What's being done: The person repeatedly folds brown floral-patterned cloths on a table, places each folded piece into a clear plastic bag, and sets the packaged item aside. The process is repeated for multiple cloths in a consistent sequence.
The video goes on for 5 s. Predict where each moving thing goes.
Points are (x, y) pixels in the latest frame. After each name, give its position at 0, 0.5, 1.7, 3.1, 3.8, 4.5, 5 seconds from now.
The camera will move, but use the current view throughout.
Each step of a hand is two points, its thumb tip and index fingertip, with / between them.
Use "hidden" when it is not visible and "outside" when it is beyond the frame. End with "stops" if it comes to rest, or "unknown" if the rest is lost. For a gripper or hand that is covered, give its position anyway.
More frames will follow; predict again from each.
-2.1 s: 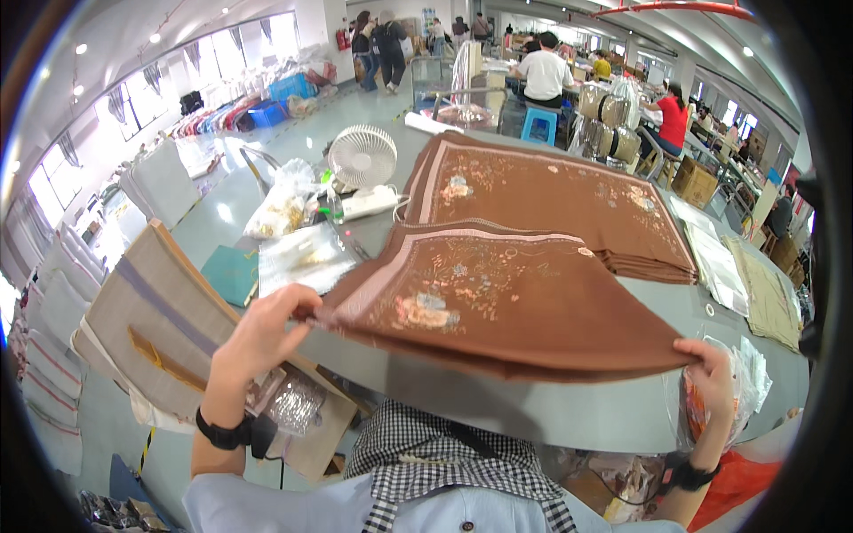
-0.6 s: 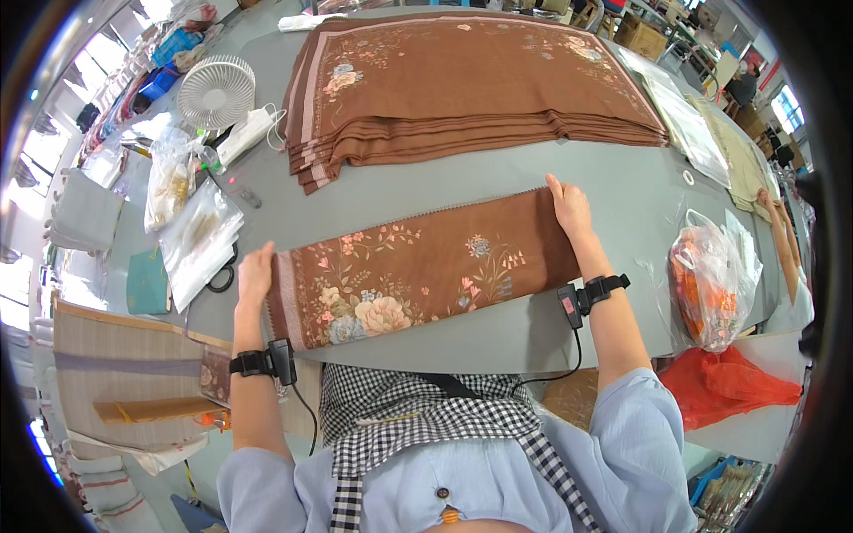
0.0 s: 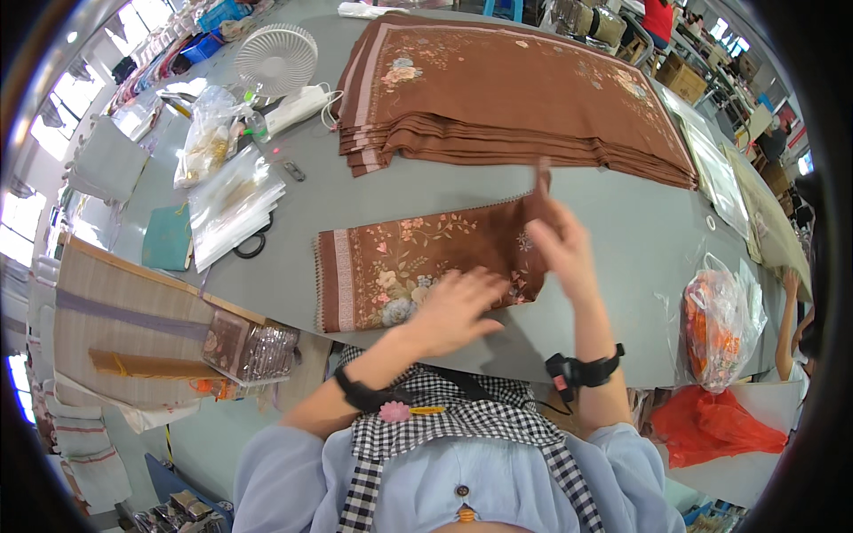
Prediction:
brown floral cloth: (433, 264) (412, 269) (478, 278) (486, 306) (455, 331) (443, 319) (421, 281)
clear plastic bag: hidden hidden hidden (412, 245) (408, 242) (406, 259) (399, 257)
left hand: (494, 328)/(497, 284) (339, 313)/(333, 303) (421, 291)/(432, 277) (445, 304)/(440, 300) (394, 270)/(388, 263) (416, 322)/(434, 295) (408, 327)/(424, 300)
right hand: (531, 226)/(536, 198) (465, 242)/(478, 213) (445, 270)/(435, 249) (454, 289)/(446, 266) (416, 331)/(398, 316) (413, 308)/(403, 276) (459, 334)/(430, 320)

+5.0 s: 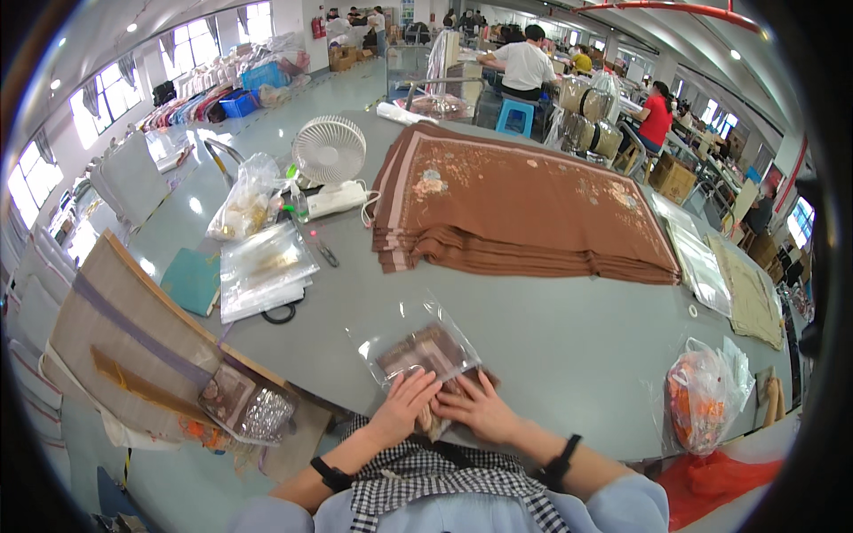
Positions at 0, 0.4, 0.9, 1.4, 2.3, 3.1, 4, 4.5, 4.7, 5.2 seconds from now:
brown floral cloth: (433, 369) (431, 381) (413, 358) (405, 352) (412, 366) (363, 402) (242, 401) (263, 407) stops
clear plastic bag: (416, 346) (420, 359) (415, 358) (408, 352) (411, 368) (362, 404) (243, 401) (264, 408) stops
brown floral cloth: (530, 200) (530, 200) (530, 200) (530, 200) (530, 200) (530, 200) (530, 200) (530, 200) (530, 200) (511, 207)
left hand: (418, 407)/(436, 384) (461, 446)/(460, 416) (438, 377)/(442, 350) (429, 369)/(424, 336) (388, 430)/(393, 440) (342, 428)/(349, 406) (262, 417)/(230, 390) (279, 273)/(281, 266) (410, 220)/(410, 214) (410, 235)/(411, 232)
right hand: (462, 418)/(437, 404) (455, 424)/(436, 412) (425, 420)/(413, 388) (427, 429)/(422, 393) (402, 439)/(399, 433) (414, 419)/(405, 406) (464, 395)/(459, 384) (518, 341)/(513, 329) (557, 252)/(561, 232) (567, 257)/(566, 250)

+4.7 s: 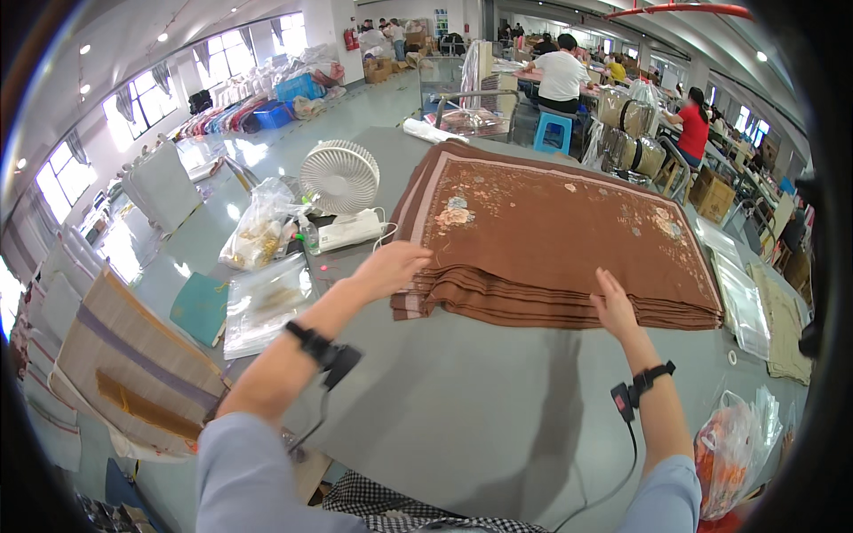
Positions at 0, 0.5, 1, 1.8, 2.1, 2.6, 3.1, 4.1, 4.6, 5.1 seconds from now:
brown floral cloth: (562, 224) (546, 234) (543, 233) (551, 215) (557, 219) (553, 276) (513, 289) (502, 269) (502, 405) (476, 441)
left hand: (425, 263)/(426, 253) (430, 272)/(432, 268) (437, 260)/(436, 255) (445, 228)/(440, 233) (489, 279)/(471, 245) (310, 259)/(322, 250) (448, 429)/(454, 417) (248, 25)/(256, 20) (163, 325)/(172, 325) (307, 414)/(310, 415)
right hand: (594, 296)/(599, 272) (604, 298)/(604, 290) (589, 287)/(589, 287) (621, 251)/(614, 243) (618, 244)/(619, 247) (621, 350)/(626, 343) (591, 164)/(545, 136) unknown

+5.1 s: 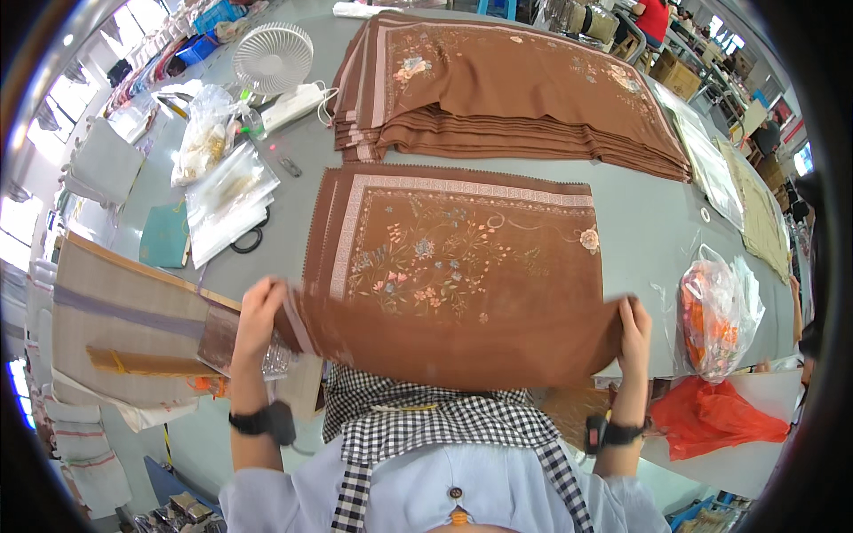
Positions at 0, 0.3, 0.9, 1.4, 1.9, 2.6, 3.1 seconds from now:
brown floral cloth: (456, 277) (450, 269) (458, 286) (458, 269) (425, 267) (443, 245) (446, 273)
left hand: (281, 290)/(286, 290) (311, 288)/(306, 267) (269, 266)/(275, 251) (449, 298)/(460, 268) (332, 261)/(323, 250) (439, 259)/(418, 203) (455, 311)/(440, 262)
right hand: (623, 305)/(616, 305) (606, 303)/(605, 284) (635, 296)/(630, 292) (594, 285)/(610, 275) (449, 297)/(453, 258) (444, 259)/(439, 246) (495, 248)/(497, 234)

